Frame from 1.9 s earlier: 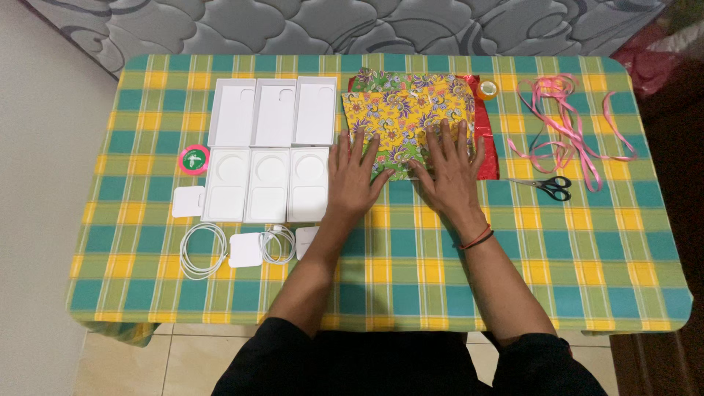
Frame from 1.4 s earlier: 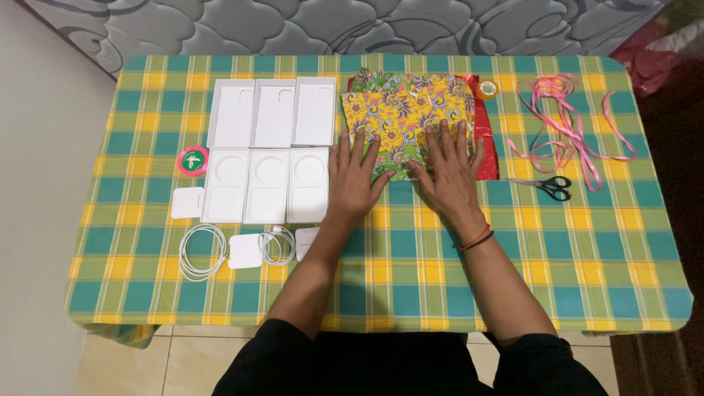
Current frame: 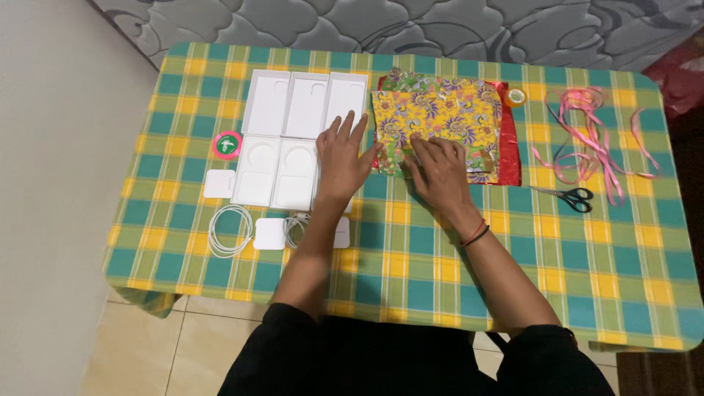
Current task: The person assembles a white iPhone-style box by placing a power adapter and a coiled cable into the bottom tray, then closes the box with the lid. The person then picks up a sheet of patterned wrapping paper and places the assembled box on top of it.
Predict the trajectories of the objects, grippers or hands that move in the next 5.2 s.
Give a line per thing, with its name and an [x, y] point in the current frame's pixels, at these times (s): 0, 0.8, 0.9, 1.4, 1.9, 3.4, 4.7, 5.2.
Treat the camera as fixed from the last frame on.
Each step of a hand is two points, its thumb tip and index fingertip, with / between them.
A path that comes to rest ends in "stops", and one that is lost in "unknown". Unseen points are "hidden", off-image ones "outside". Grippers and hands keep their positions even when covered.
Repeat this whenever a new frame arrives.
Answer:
white box bottom tray: [318, 179] [318, 179] [318, 179] [332, 176] [335, 178] [439, 185] [433, 182] [435, 179]
left hand: [379, 146]/[364, 116] [316, 180]/[313, 168] [317, 181]/[314, 170] [318, 185]/[313, 171] [322, 185]/[322, 172] [417, 197]/[417, 161] [393, 179]/[385, 162] [402, 186]/[391, 157]
right hand: [409, 162]/[414, 138] [344, 185]/[350, 170] [342, 185]/[352, 163] [344, 186]/[354, 181] [349, 187]/[355, 172] [451, 191]/[465, 160] [460, 206]/[479, 158] [447, 216]/[477, 159]

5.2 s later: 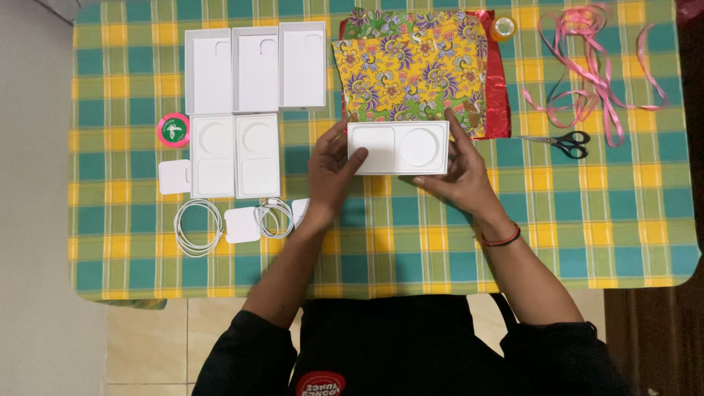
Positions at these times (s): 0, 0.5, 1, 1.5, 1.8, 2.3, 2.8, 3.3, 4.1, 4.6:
white box bottom tray: [398, 147] [404, 147] [401, 145] [403, 151] [402, 152] [400, 151] [406, 156] [411, 169] [394, 169] [398, 165]
left hand: [365, 153]/[347, 118] [386, 179]/[354, 114] [382, 171]/[350, 118] [381, 170]/[368, 129] [381, 171]/[366, 128] [380, 170]/[362, 124] [383, 170]/[374, 149] [388, 181]/[389, 156] [385, 180]/[366, 157] [384, 180]/[372, 158]
right hand: [418, 181]/[448, 109] [422, 178]/[449, 112] [430, 175]/[446, 121] [432, 168]/[443, 134] [432, 165]/[446, 127] [431, 161]/[447, 127] [435, 164]/[451, 142] [422, 184]/[445, 152] [428, 170]/[434, 152] [426, 171]/[440, 148]

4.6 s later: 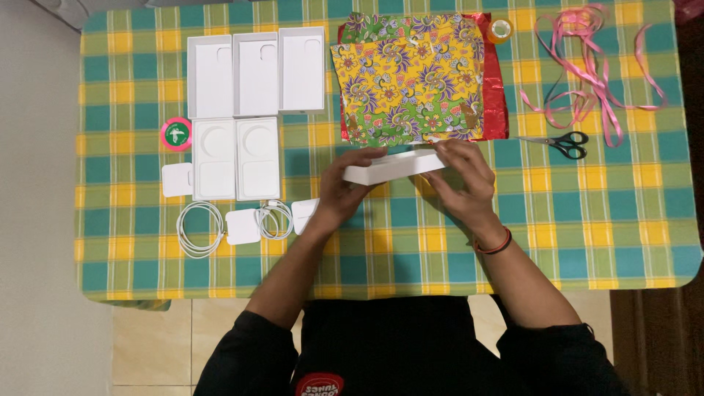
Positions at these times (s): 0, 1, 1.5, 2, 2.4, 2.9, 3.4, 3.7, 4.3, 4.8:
white box bottom tray: [396, 166] [403, 152] [401, 153] [396, 152] [404, 145] [405, 150] [402, 168] [403, 174] [404, 180] [403, 182]
left hand: [383, 181]/[370, 160] [380, 171]/[346, 117] [387, 180]/[354, 119] [369, 163]/[353, 126] [358, 151]/[355, 129] [362, 156]/[350, 125] [360, 152]/[359, 137] [364, 157]/[363, 146] [365, 163]/[364, 155] [365, 165]/[363, 160]
right hand: [424, 171]/[438, 149] [448, 151]/[458, 130] [428, 185]/[446, 127] [440, 160]/[442, 135] [442, 150]/[445, 138] [449, 144]/[449, 135] [437, 157]/[441, 143] [438, 157]/[440, 147] [435, 163]/[439, 154] [435, 168]/[436, 158]

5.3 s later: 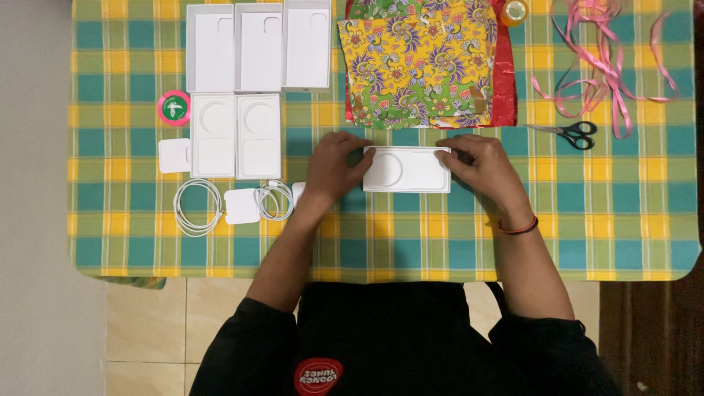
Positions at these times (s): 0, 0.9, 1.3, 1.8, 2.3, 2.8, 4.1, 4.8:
small white square packet: [299, 194] [299, 194] [299, 194] [299, 194] [296, 201] [307, 195] [392, 153] [395, 153]
left hand: [372, 151]/[368, 144] [335, 190]/[322, 153] [289, 229]/[270, 193] [280, 240]/[252, 197] [279, 233]/[255, 211] [297, 221]/[271, 192] [381, 181]/[388, 150] [375, 167]/[382, 146]
right hand: [439, 155]/[441, 146] [392, 182]/[394, 156] [325, 218]/[320, 182] [292, 233]/[291, 186] [293, 230]/[290, 186] [304, 224]/[296, 181] [393, 184]/[406, 141] [408, 158]/[408, 142]

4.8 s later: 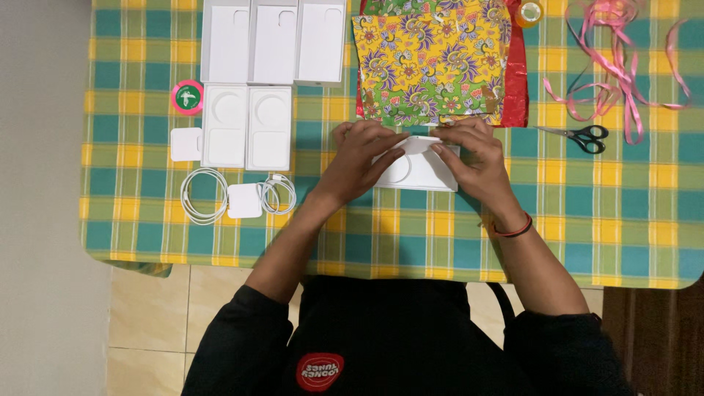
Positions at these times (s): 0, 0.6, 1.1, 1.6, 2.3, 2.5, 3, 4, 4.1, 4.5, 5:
small white square packet: [416, 145] [413, 149] [414, 152] [416, 150] [421, 162] [426, 167] [434, 167] stops
left hand: [399, 157]/[407, 136] [396, 156]/[402, 124] [399, 170]/[399, 133] [394, 156]/[395, 144] [406, 164]/[408, 143] [412, 169]/[416, 144] [419, 176]/[420, 144] [421, 186]/[423, 164] [422, 187]/[423, 164] [423, 198]/[422, 166] [421, 201]/[424, 167]
right hand: [434, 149]/[435, 133] [435, 154]/[435, 137] [435, 156]/[430, 141] [433, 153]/[435, 147] [439, 180]/[447, 134] [443, 188]/[449, 139] [448, 189]/[456, 142] [449, 188]/[457, 147] [448, 187]/[457, 147] [447, 191]/[458, 146] [446, 193]/[448, 160]

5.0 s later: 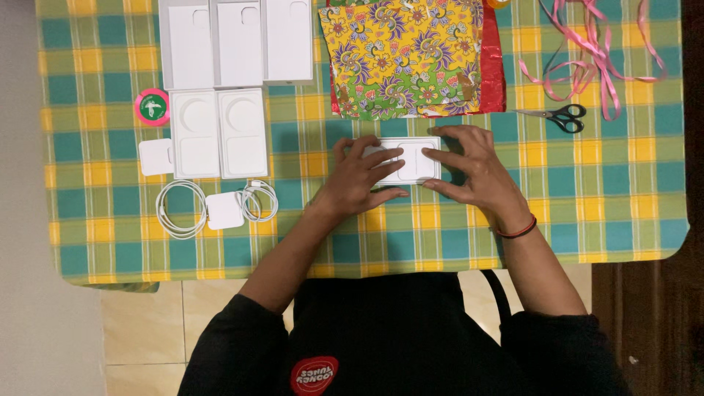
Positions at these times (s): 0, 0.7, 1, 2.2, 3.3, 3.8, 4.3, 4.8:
small coiled white cable: hidden hidden hidden [244, 213] [227, 220] [230, 218] [275, 183] [346, 130]
left hand: [402, 197]/[401, 163] [401, 200]/[404, 162] [400, 200]/[402, 162] [270, 205]/[252, 182] [224, 213]/[221, 201] [225, 214]/[228, 200] [272, 181]/[267, 164] [329, 138]/[331, 112]
right hand: [425, 187]/[425, 154] [423, 188]/[423, 154] [421, 187]/[421, 155] [314, 195]/[299, 169] [240, 225]/[232, 200] [247, 221]/[238, 200] [292, 179]/[290, 163] [366, 129]/[364, 119]

